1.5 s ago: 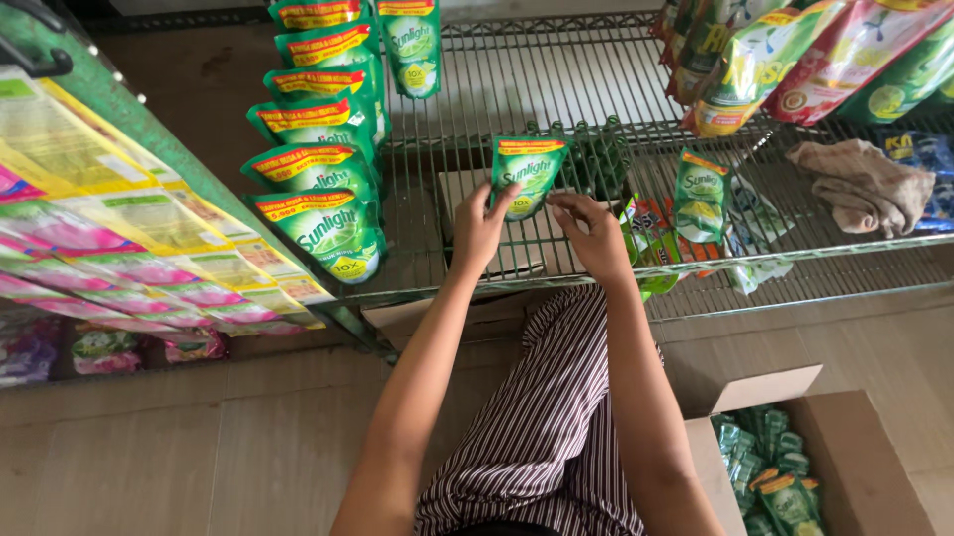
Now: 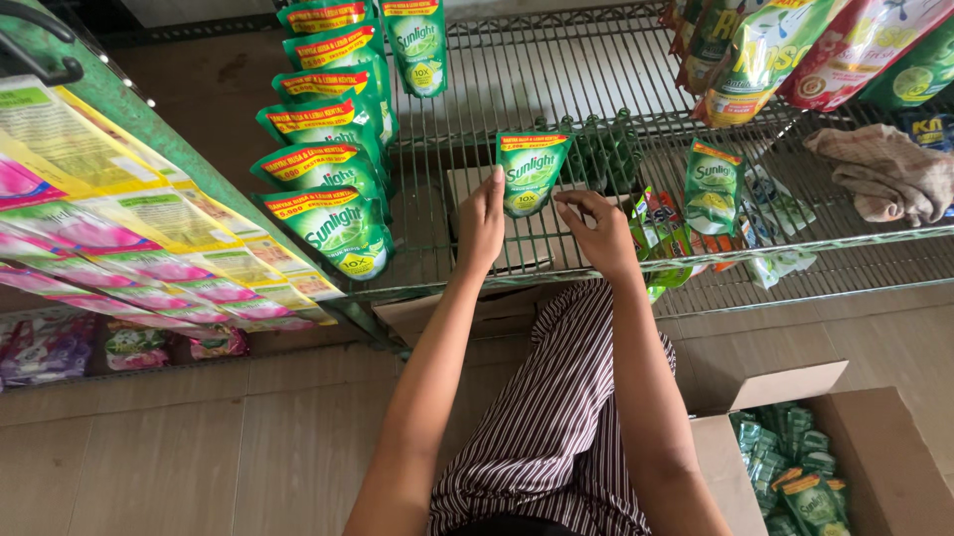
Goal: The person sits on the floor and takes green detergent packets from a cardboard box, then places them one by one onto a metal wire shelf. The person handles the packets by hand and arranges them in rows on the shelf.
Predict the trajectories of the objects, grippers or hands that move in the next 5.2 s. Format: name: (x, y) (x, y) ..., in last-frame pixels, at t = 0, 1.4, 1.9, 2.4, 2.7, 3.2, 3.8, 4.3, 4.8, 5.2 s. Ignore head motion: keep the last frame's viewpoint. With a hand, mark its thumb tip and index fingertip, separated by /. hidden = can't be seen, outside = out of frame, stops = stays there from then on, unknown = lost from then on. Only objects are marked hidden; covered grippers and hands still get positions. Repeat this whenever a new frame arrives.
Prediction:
small green Sunlight detergent pouch: (531, 171) (519, 174) (465, 80) (416, 60) (411, 61) (414, 65) (426, 55) stops
small green Sunlight detergent pouch: (711, 189) (711, 189) (711, 189) (711, 189) (711, 189) (711, 189) (711, 189) (711, 189) (677, 178) (576, 198)
left hand: (500, 176)/(515, 183) (495, 178)/(490, 186) (440, 163)/(425, 138) (438, 159)/(428, 139) (436, 161)/(428, 140) (436, 161)/(427, 143) (437, 167)/(426, 143) (544, 198)/(529, 161) (572, 209)/(570, 182) (569, 245)/(569, 218)
right hand: (561, 207)/(560, 195) (549, 184)/(542, 179) (496, 95)/(491, 98) (448, 74)/(444, 78) (442, 77)/(440, 80) (446, 81)/(442, 77) (463, 134)/(458, 127) (693, 210)/(704, 187) (693, 210)/(694, 192) (604, 238)/(608, 220)

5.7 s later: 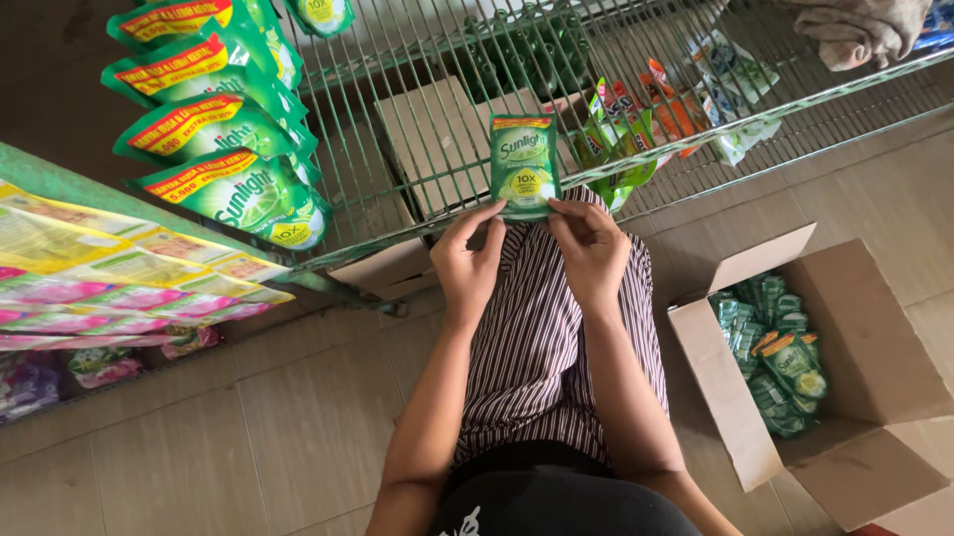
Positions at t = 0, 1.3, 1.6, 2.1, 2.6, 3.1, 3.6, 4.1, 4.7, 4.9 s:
small green Sunlight detergent pouch: (523, 167) (500, 121) (496, 116) (490, 119) (489, 128) (390, 57) (336, 40) (316, 38) outside hidden
left hand: (500, 220)/(498, 201) (474, 132)/(491, 133) (485, 150)/(483, 145) (473, 148)/(475, 144) (460, 160)/(460, 146) (424, 176)/(396, 133) (414, 165)/(385, 131) (408, 161)/(381, 130) (500, 111)/(493, 64) (730, 169)/(752, 118)
right hand: (556, 217)/(555, 203) (527, 153)/(532, 119) (525, 161)/(525, 134) (520, 163)/(522, 135) (525, 146)/(522, 140) (439, 78)/(434, 78) (382, 55)/(378, 57) (367, 61)/(364, 52) (525, 108)/(533, 67) (724, 188)/(763, 155)

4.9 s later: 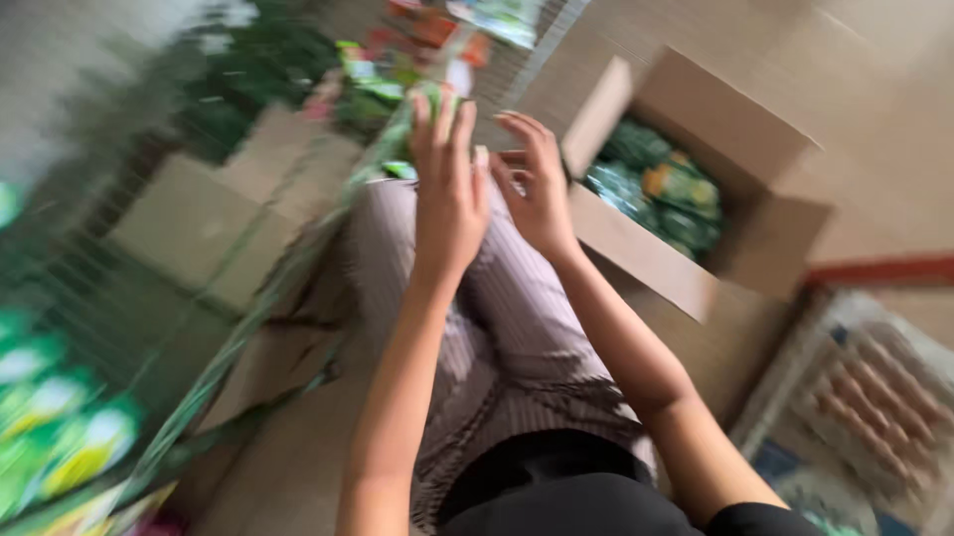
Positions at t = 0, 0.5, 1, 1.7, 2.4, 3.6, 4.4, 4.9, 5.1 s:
small green Sunlight detergent pouch: (686, 186) (686, 186) (686, 186) (686, 186) (686, 186) (710, 208) (650, 123) outside (434, 6)
small green Sunlight detergent pouch: hidden hidden hidden hidden hidden hidden (656, 182) (405, 37) (410, 51)
small green Sunlight detergent pouch: hidden hidden hidden hidden hidden hidden (668, 204) (443, 93) (444, 104)
small green Sunlight detergent pouch: hidden hidden hidden hidden hidden hidden (653, 154) (419, 35) (411, 24)
left hand: (482, 159)/(465, 111) (624, 223)/(641, 180) (628, 220)/(633, 161) (628, 176)/(637, 134) (636, 166)/(638, 149) (634, 183)/(634, 174) (572, 148)/(580, 126) (359, 120)/(321, 90) (378, 131)/(342, 103)
right hand: (495, 169)/(505, 123) (641, 238)/(678, 215) (639, 244)/(678, 227) (615, 260)/(657, 246) (613, 252)/(665, 237) (650, 238)/(659, 229) (675, 160)/(669, 161) (456, 39)/(446, 43) (470, 46)/(479, 53)

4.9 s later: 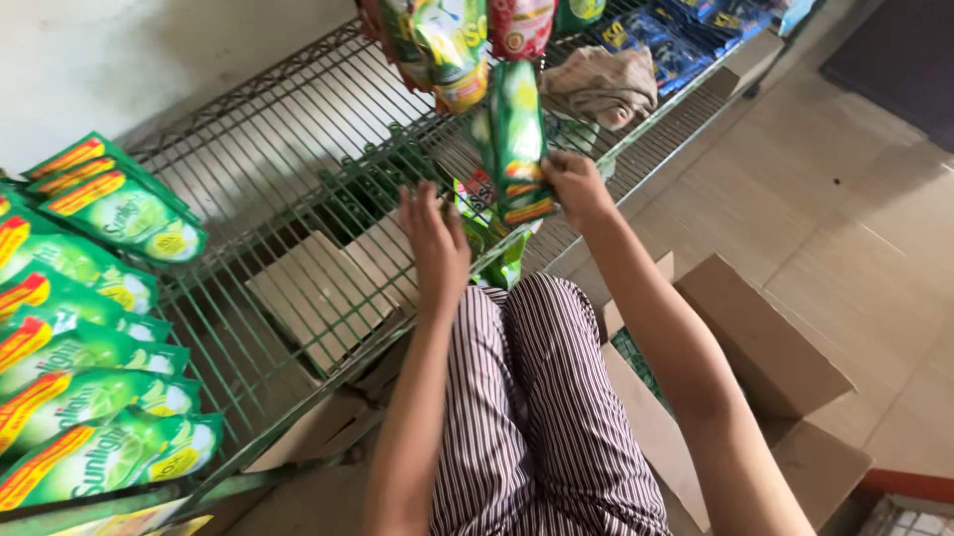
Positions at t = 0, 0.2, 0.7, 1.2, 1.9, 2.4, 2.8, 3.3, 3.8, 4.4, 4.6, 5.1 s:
small green Sunlight detergent pouch: (519, 122) (528, 134) (574, 151) (568, 266) (428, 294) (388, 290) (370, 286) (199, 259) (174, 266) (165, 266) (169, 260) (180, 250)
small green Sunlight detergent pouch: (501, 152) (500, 161) (521, 167) stops
small green Sunlight detergent pouch: (523, 198) (520, 205) (534, 221) stops
small green Sunlight detergent pouch: (516, 155) (510, 144) (550, 160) stops
left hand: (455, 208)/(433, 181) (465, 218)/(444, 192) (497, 231)/(483, 202) (540, 249)/(499, 196) (435, 255)/(430, 246) (378, 268)/(382, 264) (352, 291)/(347, 269) (273, 329)/(213, 314) (279, 335)/(221, 312) (280, 334)/(221, 313) (280, 331)/(222, 308) (285, 316)/(245, 295)
right hand: (540, 159)/(531, 160) (548, 165)/(555, 171) (597, 158)/(598, 149) (604, 200)/(576, 192) (472, 232)/(469, 228) (431, 265)/(428, 257) (422, 268)/(430, 272) (263, 252)/(268, 254) (235, 257)/(234, 252) (228, 264)/(229, 256) (235, 265)/(237, 252) (360, 295)/(345, 256)

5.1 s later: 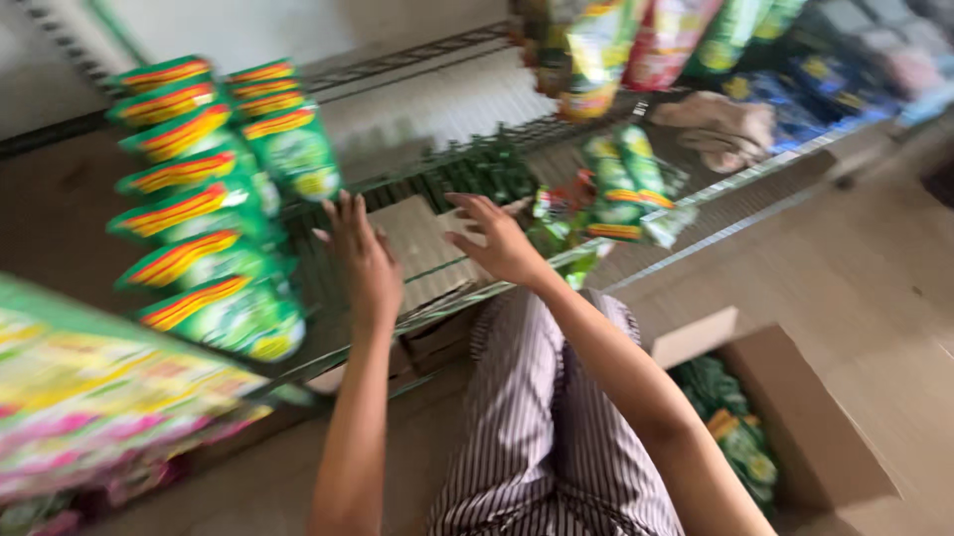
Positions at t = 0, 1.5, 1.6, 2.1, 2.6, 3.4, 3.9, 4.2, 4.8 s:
small green Sunlight detergent pouch: (611, 168) (611, 168) (611, 168) (611, 168) (622, 156) (581, 198) (540, 207) (542, 207) (520, 204)
left hand: (380, 237)/(358, 205) (571, 222)/(536, 178) (572, 221)/(536, 176) (572, 214)/(535, 169) (568, 214)/(532, 173) (576, 221)/(564, 199) (530, 224)/(528, 214) (541, 245)/(524, 219) (517, 244)/(499, 214)
right hand: (454, 237)/(453, 197) (622, 208)/(635, 184) (623, 208)/(636, 182) (626, 202)/(636, 181) (627, 204)/(633, 183) (622, 161)/(609, 170) (566, 182)/(571, 187) (574, 182)/(573, 179) (541, 225)/(536, 224)

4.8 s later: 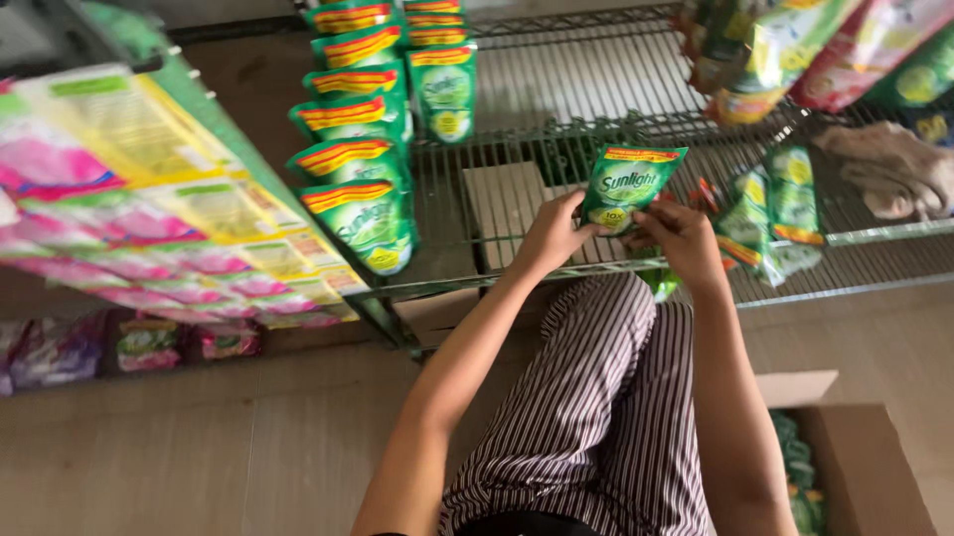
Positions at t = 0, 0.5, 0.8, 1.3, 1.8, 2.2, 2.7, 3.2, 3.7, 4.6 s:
small green Sunlight detergent pouch: (626, 188) (493, 125) (445, 98) (436, 103) (433, 98) (440, 89) stops
left hand: (608, 228)/(600, 193) (476, 194)/(448, 151) (472, 195)/(436, 152) (476, 197)/(442, 156) (476, 193)/(445, 155) (478, 185)/(459, 145) (606, 225)/(610, 178) (646, 234)/(650, 181) (644, 231)/(648, 185) (651, 233)/(649, 190)
right hand: (639, 217)/(633, 215) (512, 155)/(508, 154) (471, 129)/(469, 128) (464, 131)/(463, 123) (461, 132)/(463, 128) (482, 139)/(493, 117) (656, 209)/(657, 195) (728, 258)/(753, 211) (719, 244)/(721, 217) (800, 192)/(794, 176)

